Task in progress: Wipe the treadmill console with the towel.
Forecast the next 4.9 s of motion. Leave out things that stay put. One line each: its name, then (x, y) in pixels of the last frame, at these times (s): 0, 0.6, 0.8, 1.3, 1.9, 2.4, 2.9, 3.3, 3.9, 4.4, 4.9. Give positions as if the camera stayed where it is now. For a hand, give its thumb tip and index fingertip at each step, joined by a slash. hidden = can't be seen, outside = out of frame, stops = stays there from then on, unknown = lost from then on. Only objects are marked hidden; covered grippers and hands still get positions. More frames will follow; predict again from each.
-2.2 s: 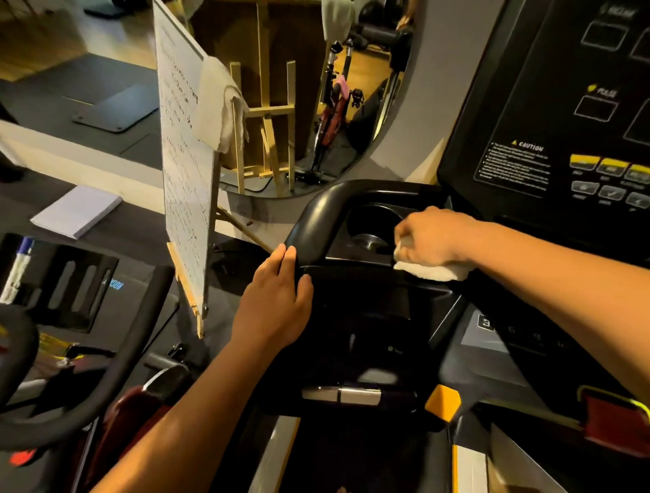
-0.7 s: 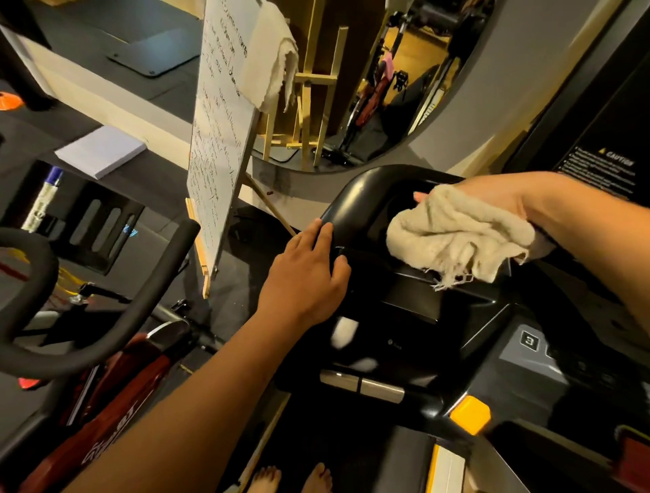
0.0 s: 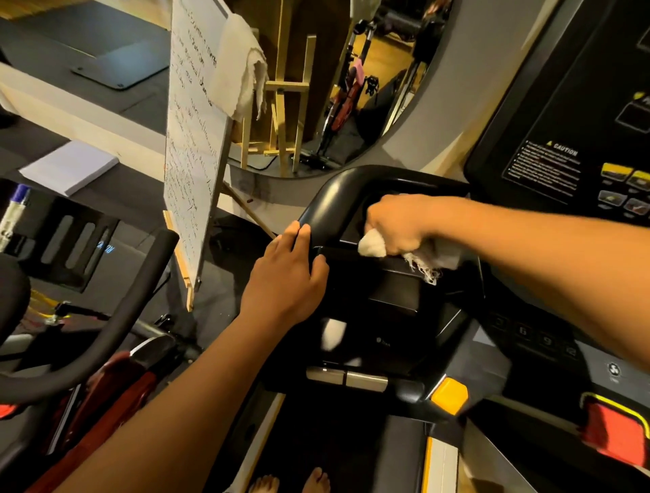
off-white frayed towel: (411, 254) (378, 241) (384, 245) (362, 239) (363, 236) (429, 263) (417, 285) (507, 360) outside outside (579, 292)
left hand: (320, 252)/(306, 219) (321, 252)/(306, 219) (321, 253)/(308, 220) (322, 253)/(308, 221) (320, 252)/(307, 223) (319, 250)/(304, 219) (329, 252)/(319, 227) (490, 320)/(476, 283) outside outside (535, 292)/(554, 293)
right hand: (378, 249)/(377, 241) (370, 245)/(371, 239) (396, 249)/(393, 251) (361, 244)/(352, 243) (360, 243)/(347, 241) (439, 261)/(430, 249) (426, 272)/(424, 277) (571, 338)/(579, 317) outside outside (583, 307)/(571, 294)

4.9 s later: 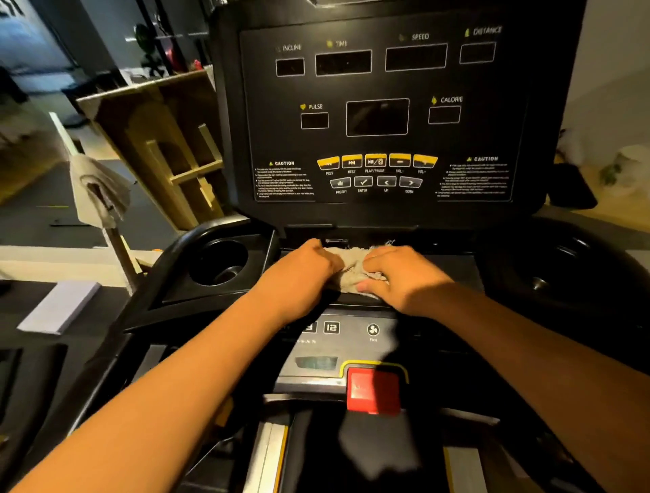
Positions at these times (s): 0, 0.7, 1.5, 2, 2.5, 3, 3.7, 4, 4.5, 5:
off-white frayed towel: (353, 268) (414, 272) (360, 271) (400, 266) (317, 265) (468, 265) (520, 301) outside outside outside
left hand: (315, 284)/(334, 277) (398, 288)/(401, 285) (345, 291)/(356, 289) (375, 272)/(380, 268) (308, 285)/(315, 273) (446, 276)/(450, 271) (499, 304)/(513, 303) outside outside outside
right hand: (353, 281)/(357, 271) (429, 290)/(434, 289) (380, 282)/(380, 280) (405, 278)/(411, 276) (343, 275)/(346, 270) (476, 271)/(474, 266) (556, 311)/(551, 291) outside/(642, 279) outside outside

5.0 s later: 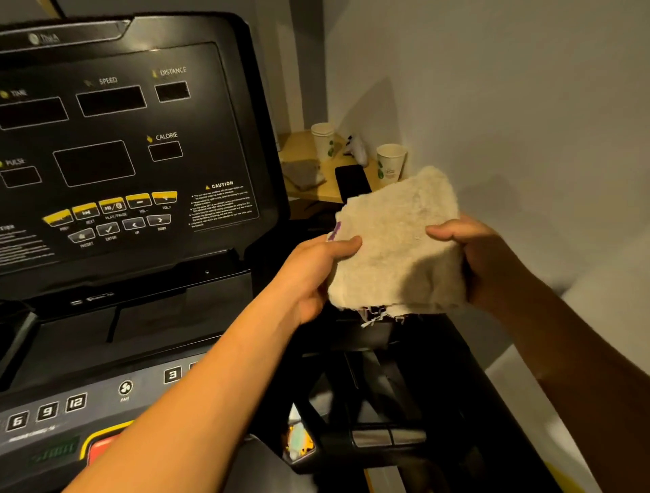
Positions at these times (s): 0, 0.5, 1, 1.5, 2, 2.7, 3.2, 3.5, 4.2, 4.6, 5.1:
off-white frayed towel: (398, 247) (398, 285) (336, 237) (329, 240) (378, 263) (336, 243) (324, 239) (306, 274) (330, 278) (366, 243) (343, 278)
left hand: (368, 246)/(373, 238) (361, 338)/(349, 303) (363, 333)/(362, 294) (361, 335)/(350, 306) (364, 332)/(356, 305) (364, 328)/(359, 295) (345, 302)/(325, 287) (282, 273)/(281, 266) (294, 258)/(289, 241) stops
right hand: (426, 234)/(411, 221) (389, 277)/(404, 254) (332, 238)/(333, 209) (320, 241)/(331, 210) (369, 265)/(385, 234) (352, 262)/(340, 242) (339, 250)/(324, 239) (299, 275)/(288, 267) (297, 291)/(305, 296) (344, 242)/(358, 236) (322, 279)/(317, 285)

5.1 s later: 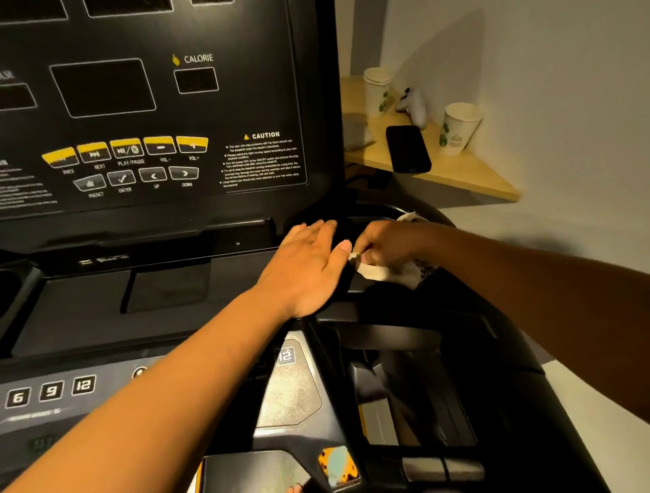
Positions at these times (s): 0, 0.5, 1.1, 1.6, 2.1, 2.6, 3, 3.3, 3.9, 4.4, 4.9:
off-white frayed towel: (391, 264) (395, 219) (389, 264) (393, 261) (373, 250) (405, 259) (368, 243) (325, 227) (112, 232) (12, 249) (34, 262)
left hand: (343, 242)/(333, 220) (342, 243)/(333, 221) (343, 244)/(330, 222) (335, 256)/(330, 225) (334, 255)/(332, 224) (344, 240)/(338, 230) (347, 218)/(339, 210) (273, 182)/(282, 186) (51, 175)/(91, 189) outside/(42, 195) outside
right hand: (366, 262)/(358, 268) (401, 267)/(388, 264) (366, 237)/(356, 243) (370, 272)/(367, 273) (385, 260)/(363, 248) (398, 250)/(395, 242) (366, 218)/(350, 207) (358, 173)/(345, 173) (205, 203)/(108, 183) outside outside/(26, 195)

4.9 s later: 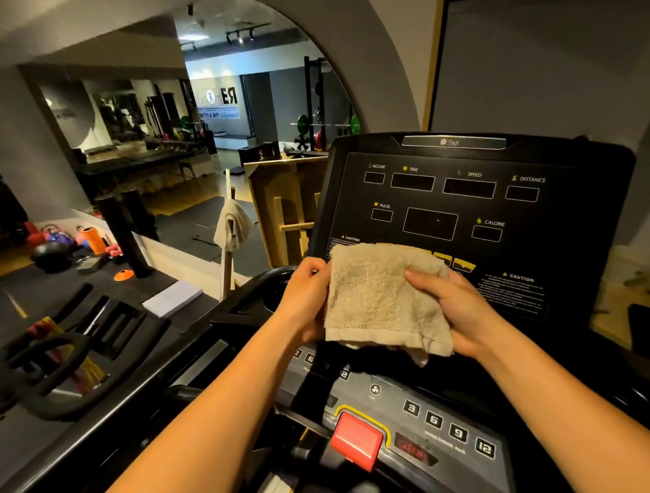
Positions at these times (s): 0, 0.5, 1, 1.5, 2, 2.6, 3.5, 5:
off-white frayed towel: (386, 299) (368, 296) (642, 370) (635, 476) (603, 465) (579, 450) (570, 436) outside
left hand: (342, 262)/(345, 272) (340, 276)/(331, 267) (541, 363)/(540, 346) (531, 389)/(559, 397) (523, 386)/(561, 396) (537, 379)/(565, 391) (548, 377)/(566, 384) (555, 381)/(565, 382)
right hand: (402, 279)/(394, 267) (393, 280)/(391, 266) outside/(644, 332) (615, 470)/(617, 460) (601, 459)/(599, 448) (565, 439)/(552, 436) (538, 432)/(546, 418) outside

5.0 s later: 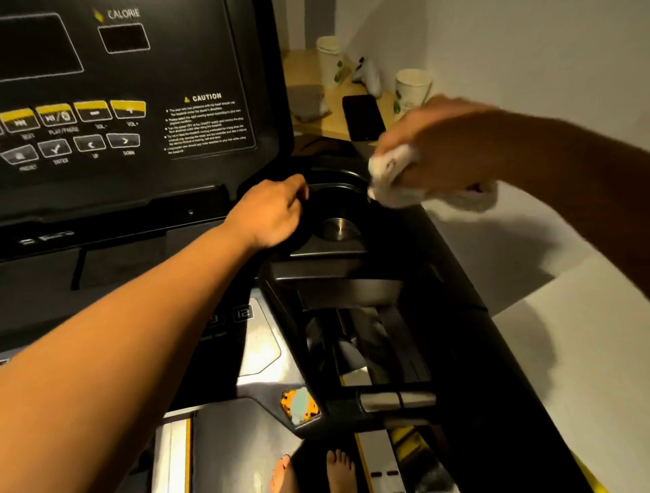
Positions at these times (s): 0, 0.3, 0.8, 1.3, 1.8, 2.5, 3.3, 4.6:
off-white frayed towel: (416, 183) (417, 244) (426, 234) (388, 184) (440, 257) (454, 259) (457, 302) (470, 356)
left hand: (289, 202)/(303, 198) (311, 213)/(320, 207) (394, 298)/(395, 233) (393, 295)/(395, 231) (395, 291)/(397, 228) (397, 294)/(397, 231) (392, 294)/(371, 233) (411, 425)/(391, 391)
right hand: (388, 185)/(380, 175) (439, 272)/(423, 244) (432, 242)/(422, 217) (390, 202)/(392, 173) (443, 265)/(435, 240) (460, 256)/(443, 263) (464, 336)/(457, 297) (465, 399)/(455, 372)

